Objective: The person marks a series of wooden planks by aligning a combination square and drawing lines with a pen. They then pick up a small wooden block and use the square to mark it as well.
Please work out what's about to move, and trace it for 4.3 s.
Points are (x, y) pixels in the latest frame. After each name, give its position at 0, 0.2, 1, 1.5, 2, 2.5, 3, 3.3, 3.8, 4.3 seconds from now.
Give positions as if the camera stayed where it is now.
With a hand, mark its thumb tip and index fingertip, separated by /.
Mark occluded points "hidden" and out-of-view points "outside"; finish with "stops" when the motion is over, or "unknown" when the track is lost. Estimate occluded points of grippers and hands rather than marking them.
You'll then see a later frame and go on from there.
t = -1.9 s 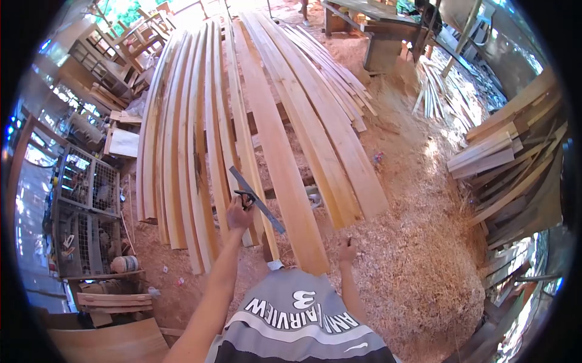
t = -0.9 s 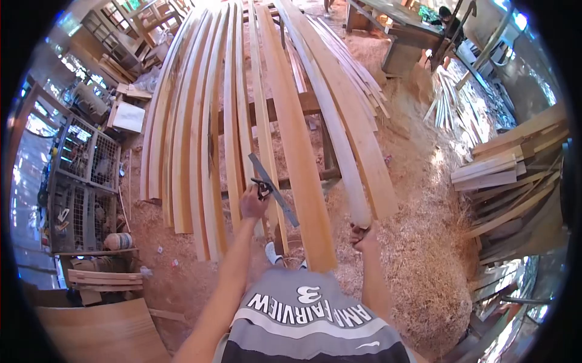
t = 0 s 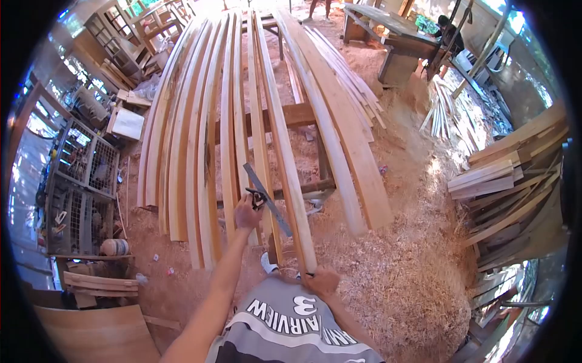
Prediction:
metal combination square: (266, 199) (265, 199) (261, 199) (244, 243) (242, 251) (268, 252) (264, 237) (264, 228) (270, 228) (279, 249)
ballpoint pen with black cap: (310, 274) (303, 270) (310, 228) (300, 256) (292, 283) (291, 283) (290, 283) (293, 284) (293, 282) hidden
long yellowish wooden plank: (260, 145) (260, 145) (260, 145) (264, 174) (287, 195) (279, 161) (272, 153) (271, 160) (266, 157) (249, 145)
long pinkish wooden plank: (283, 141) (278, 139) (293, 156) (286, 138) stops
left hand: (263, 204)/(255, 198) (263, 204)/(255, 201) (262, 203)/(254, 200) (246, 243)/(240, 245) (249, 251)/(244, 246) (269, 256)/(264, 252) (261, 236)/(256, 236) (259, 227)/(256, 229) (262, 232)/(259, 226) (269, 247)/(265, 244)
right hand: (306, 271)/(318, 273) (300, 273)/(310, 268) (305, 229)/(316, 228) (266, 257)/(278, 256) (292, 286)/(301, 284) (291, 286)/(302, 280) (288, 289)/(300, 284) (287, 290)/(302, 282) (288, 288)/(303, 279) (301, 282)/(305, 278)

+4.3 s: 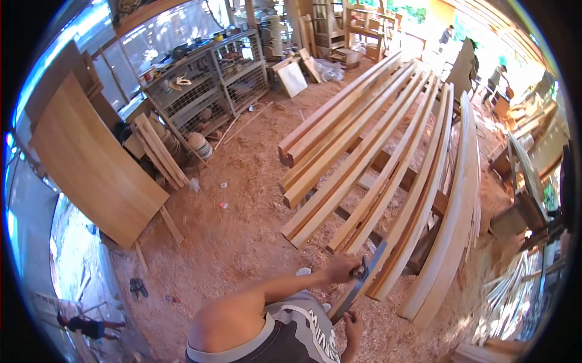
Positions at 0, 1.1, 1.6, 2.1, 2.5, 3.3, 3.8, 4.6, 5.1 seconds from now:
metal combination square: (361, 280) (363, 319) (350, 305) (349, 300) (353, 298) (349, 311) (347, 310) (346, 308) (348, 320)
ballpoint pen with black cap: hidden (357, 332) (346, 314) (347, 308) (349, 306) hidden hidden hidden hidden
long yellowish wooden plank: (414, 195) (412, 205) (398, 220) (396, 230) (401, 222) (398, 233) (404, 215) (406, 219) (393, 261)
left hand: (355, 272)/(356, 267) (352, 278)/(359, 295) (349, 274)/(352, 288) (346, 276)/(348, 284) (343, 278)/(347, 286) (349, 288)/(346, 288) (344, 282)/(345, 292) (346, 291)/(340, 285) (354, 316)/(354, 300)
right hand: (341, 314)/(343, 315) (353, 327)/(354, 332) (334, 311)/(345, 317) (337, 303)/(343, 309) (333, 302)/(346, 309) (339, 306)/(338, 306) (335, 301)/(338, 301) (340, 306)/(339, 313) (345, 312)/(339, 310)

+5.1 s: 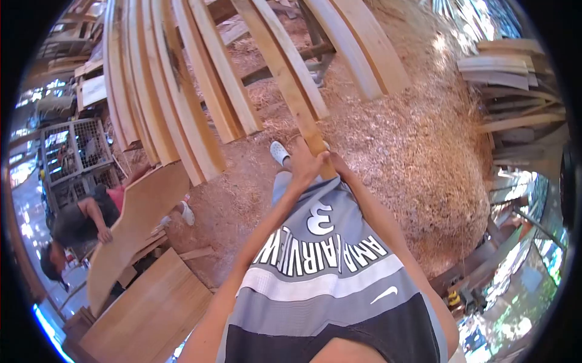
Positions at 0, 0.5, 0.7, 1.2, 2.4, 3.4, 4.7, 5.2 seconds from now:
metal combination square: (333, 153) (350, 159) (359, 185) (320, 203) (305, 171) (307, 166) (309, 174) (313, 176)
ballpoint pen with black cap: hidden (348, 172) (351, 198) (307, 223) (273, 197) (290, 190) (294, 202) (297, 199)
long yellowish wooden plank: (283, 77) (287, 95) stops
left hand: (324, 154)/(306, 142) (318, 212)/(321, 204) (305, 198)/(311, 194) (307, 170)/(315, 165) (301, 183)/(314, 167) (306, 166)/(334, 169) (311, 174)/(335, 177) (312, 174)/(337, 178)
right hand: (321, 151)/(317, 154) (340, 168)/(340, 174) (348, 192)/(346, 197) (304, 216)/(295, 208) (270, 199)/(281, 196) (289, 178)/(284, 176) (294, 188)/(289, 185) (299, 186)/(291, 188)

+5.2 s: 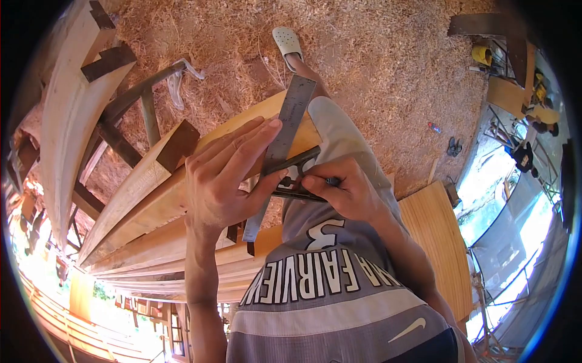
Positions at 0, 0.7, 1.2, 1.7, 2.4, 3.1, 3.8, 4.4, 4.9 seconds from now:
ballpoint pen with black cap: (329, 181) (330, 184) (333, 184) (386, 158) (372, 146) (379, 152) (402, 144) (419, 112) (407, 148)
right hand: (304, 181)/(307, 185) (304, 184)/(305, 186) (304, 184)/(303, 187) (365, 144)/(355, 142) (340, 151)/(342, 142) (353, 159)/(350, 146) (382, 156)/(378, 146) (389, 111)/(388, 101) (393, 149)/(388, 144)

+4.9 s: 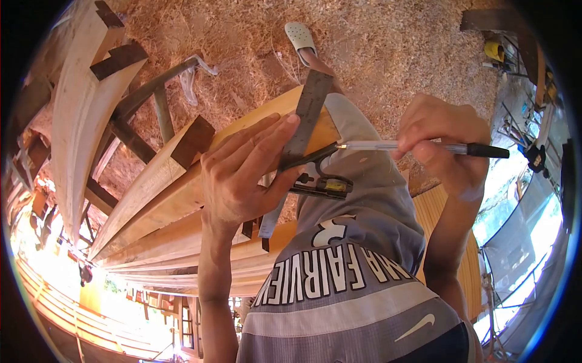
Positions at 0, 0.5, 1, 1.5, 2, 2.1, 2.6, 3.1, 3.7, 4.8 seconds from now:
metal combination square: (296, 156) (296, 154) (295, 152) (285, 169) (429, 111) (445, 110) (431, 104) (437, 109) (319, 108) (303, 117)
ballpoint pen with black cap: (423, 147) (411, 138) (437, 125) (342, 168) (469, 142) (473, 143) (461, 133) (464, 144) (376, 166) (344, 143)
long yellowish wooden plank: (176, 195) (176, 195) (176, 195) (176, 195) (147, 209) (150, 214) (171, 194) (177, 186) (201, 189) (201, 189)
left hand: (292, 164)/(296, 119) (291, 162)/(295, 118) (291, 163)/(294, 115) (294, 164)/(283, 113) (290, 109)/(280, 98) (294, 125)/(284, 114) (293, 136)/(288, 99) (307, 76)/(298, 53) (286, 107)/(286, 98) (292, 127)/(287, 89)
right hand: (409, 148)/(404, 142) (376, 142)/(371, 133) (394, 124)/(384, 113) (312, 177)/(309, 171) (448, 124)/(440, 114) (456, 122)/(448, 115) (448, 115)/(440, 110) (450, 124)/(441, 119) (357, 159)/(348, 150) (324, 147)/(326, 144)

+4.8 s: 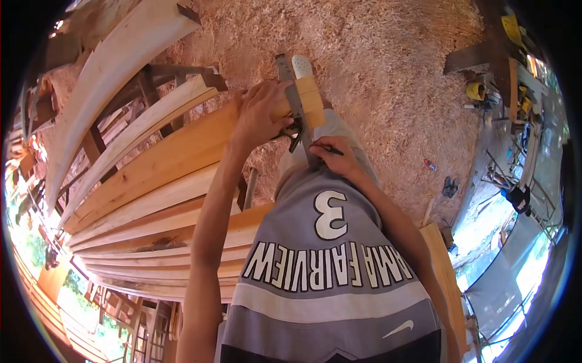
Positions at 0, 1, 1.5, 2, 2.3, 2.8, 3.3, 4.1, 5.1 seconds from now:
metal combination square: (296, 116) (292, 135) (295, 136) (291, 125) (291, 126) (292, 126) (295, 125) (295, 133) (300, 139)
ballpoint pen with black cap: (329, 149) (335, 180) (337, 183) (353, 174) (338, 133) (347, 171) (355, 169) (352, 173) (383, 157)
left hand: (286, 119)/(288, 83) (280, 151)/(286, 105) (281, 154)/(288, 107) (279, 153)/(289, 107) (280, 154)/(289, 108) (280, 154)/(290, 108) (280, 151)/(293, 107) (276, 145)/(287, 103) (293, 105)/(286, 95)
right hand: (311, 150)/(313, 149) (315, 178)/(316, 177) (317, 180)/(316, 181) (338, 169)/(333, 164) (335, 135)/(331, 120) (346, 166)/(337, 155) (346, 170)/(340, 154) (337, 160)/(334, 150) (382, 145)/(365, 143)

